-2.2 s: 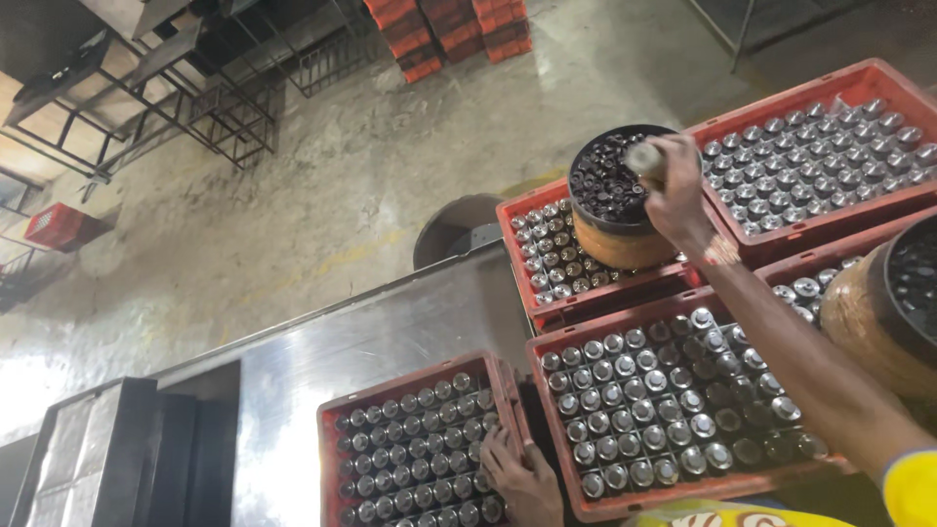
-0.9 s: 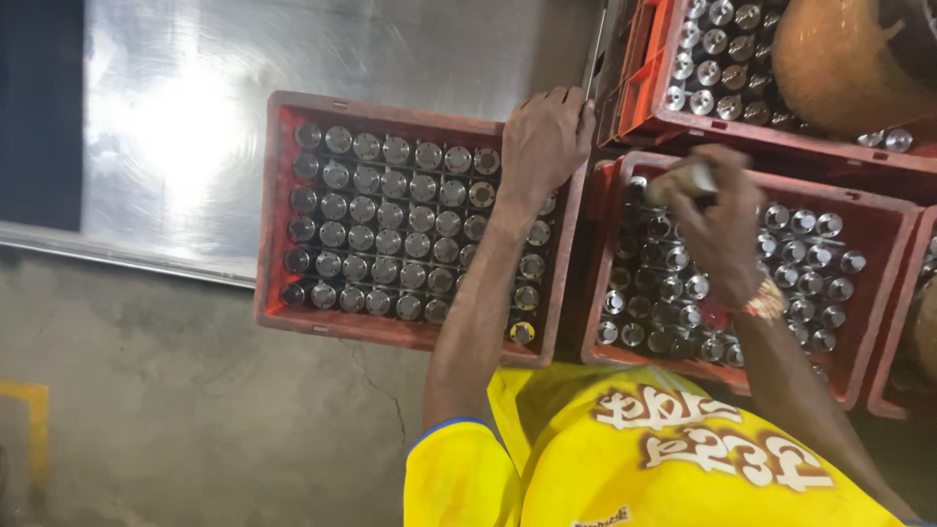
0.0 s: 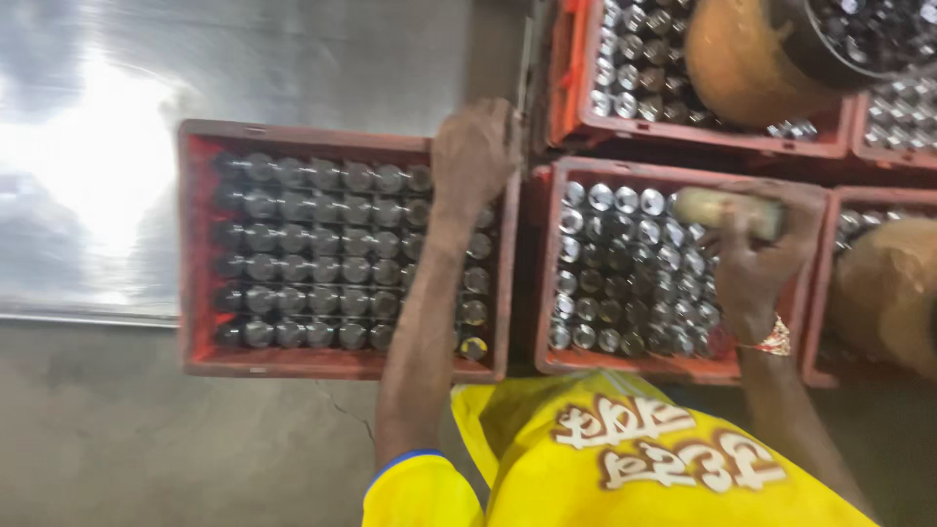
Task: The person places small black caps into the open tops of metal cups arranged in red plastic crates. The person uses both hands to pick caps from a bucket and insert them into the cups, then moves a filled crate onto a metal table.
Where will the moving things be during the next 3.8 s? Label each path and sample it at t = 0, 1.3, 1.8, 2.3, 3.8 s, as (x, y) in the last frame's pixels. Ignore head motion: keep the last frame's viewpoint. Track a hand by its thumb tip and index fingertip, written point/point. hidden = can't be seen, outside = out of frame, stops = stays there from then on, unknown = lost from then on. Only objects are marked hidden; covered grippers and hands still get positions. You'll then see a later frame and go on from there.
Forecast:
cream cylindrical tapping tool: (728, 212) (777, 216) (831, 249) (866, 259) (651, 236)
left hand: (516, 112)/(505, 120) (505, 111)/(493, 120) (504, 114)/(490, 125) (503, 115)/(491, 123) (525, 106)/(514, 102)
right hand: (701, 202)/(720, 189) (784, 211)/(808, 205) (854, 231)/(883, 234) (817, 237)/(842, 235) (654, 227)/(677, 216)

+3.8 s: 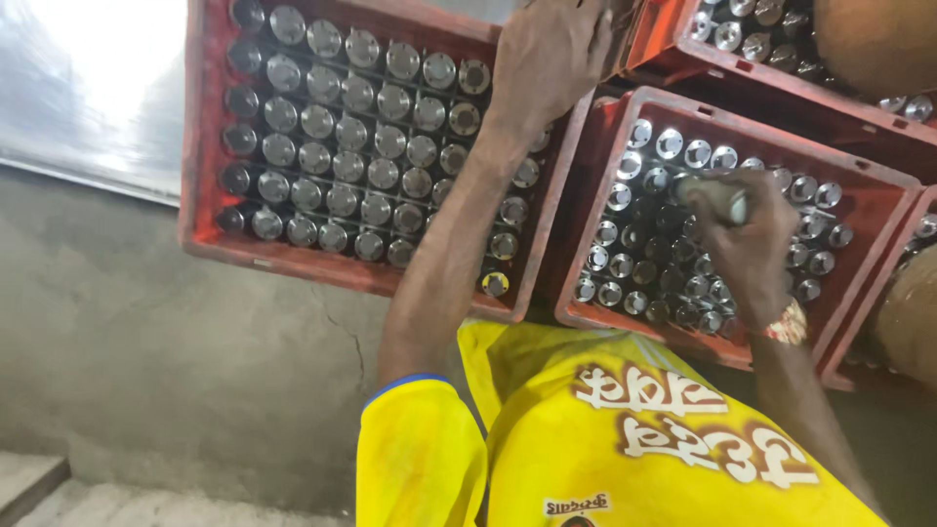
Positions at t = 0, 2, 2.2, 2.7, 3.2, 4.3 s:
cream cylindrical tapping tool: (713, 199) (758, 249) (857, 277) (869, 280) (878, 285) (827, 302)
right hand: (719, 189)/(749, 182) (777, 247)/(813, 238) (794, 254)/(820, 243) (840, 266)/(877, 262) (860, 281)/(885, 285) (808, 280)/(838, 287)

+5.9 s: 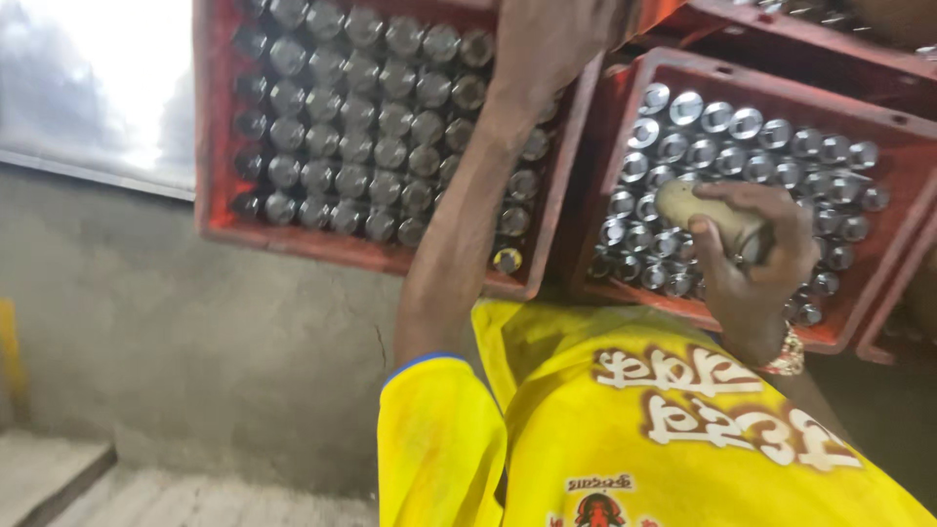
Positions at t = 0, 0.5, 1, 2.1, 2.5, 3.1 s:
cream cylindrical tapping tool: (713, 220) (672, 261) (708, 273) (866, 314) (866, 311) (850, 341)
right hand: (674, 209)/(698, 193) (655, 268)/(670, 242) (709, 271)/(735, 252) (841, 299)/(881, 296) (856, 309)/(895, 307) (832, 328)/(855, 331)

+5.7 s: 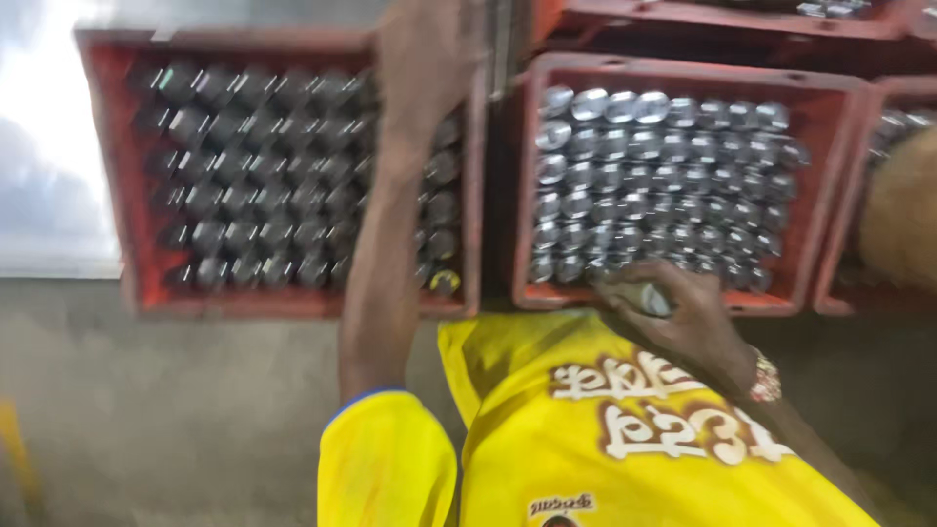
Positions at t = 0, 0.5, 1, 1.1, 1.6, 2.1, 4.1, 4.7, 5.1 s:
cream cylindrical tapping tool: (634, 296) (912, 324) outside outside outside outside stops
red crate of metal cups: (676, 186) (676, 186) (676, 186) (676, 186) (676, 186) (671, 197) (649, 218) (637, 231) (637, 235)
stack of red crates of metal cups: (290, 173) (296, 178) (292, 192) (291, 194) (295, 194) (306, 191) stops
right hand: (620, 309)/(630, 282) (825, 307)/(857, 294) outside outside outside (749, 271)/(774, 275) unknown

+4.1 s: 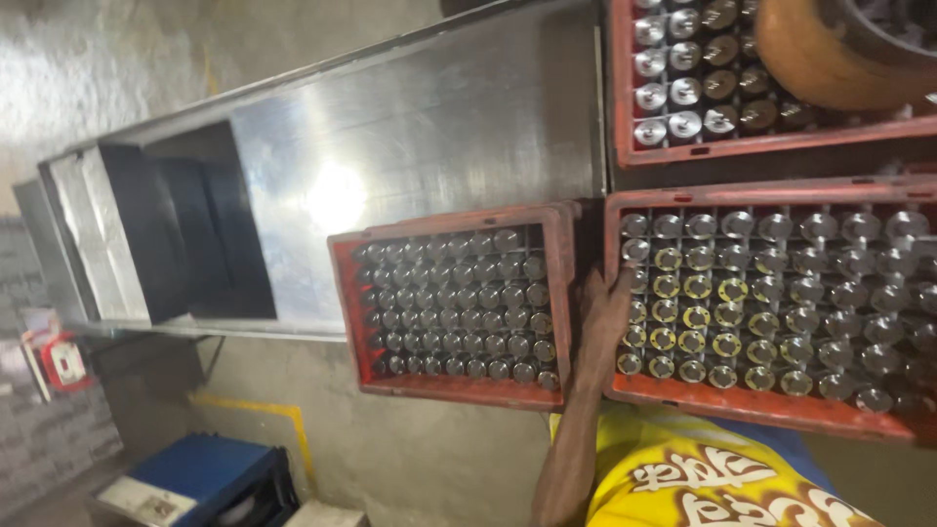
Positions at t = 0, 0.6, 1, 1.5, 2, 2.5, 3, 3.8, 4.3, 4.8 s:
red crate of metal cups: (776, 307) (772, 315) (773, 318) (767, 314) (777, 322) (608, 327) (485, 323) (459, 309) (431, 297) (441, 272)
left hand: (629, 268)/(610, 268) (637, 287)/(586, 272) (624, 278)/(584, 277) (623, 273)/(602, 283) (638, 287)/(618, 288) (405, 307)/(420, 310) (323, 290)/(342, 300) (337, 306)/(315, 307) (489, 370)/(455, 365) (541, 353)/(494, 357)

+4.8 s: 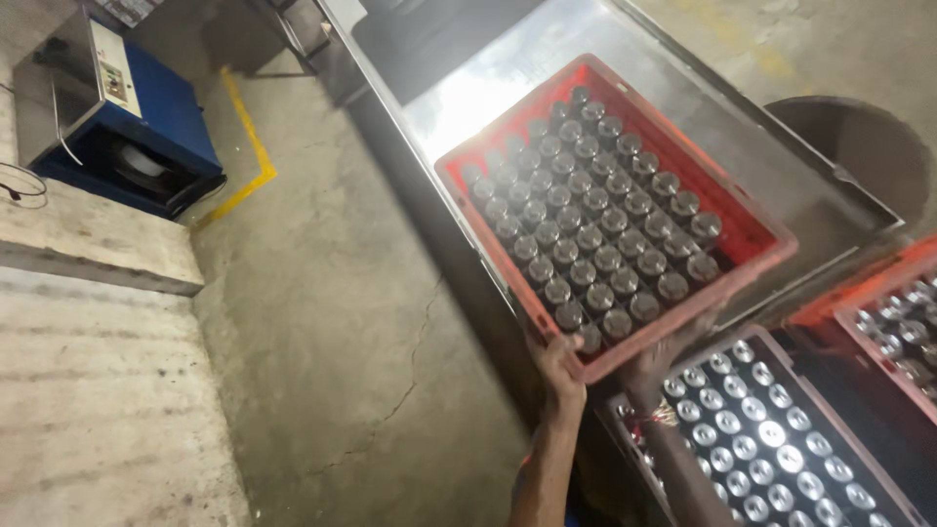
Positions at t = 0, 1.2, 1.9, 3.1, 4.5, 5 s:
red crate of metal cups: (608, 217) (569, 33) outside outside stops
stack of red crates of metal cups: hidden (574, 179) (566, 56) (560, 6) stops
left hand: (569, 344)/(532, 306) (527, 109)/(499, 79) outside (489, 335)/(487, 323) (661, 381)/(663, 343) (652, 378)/(648, 346)
right hand: (647, 325)/(703, 293) (610, 105)/(660, 81) outside unknown

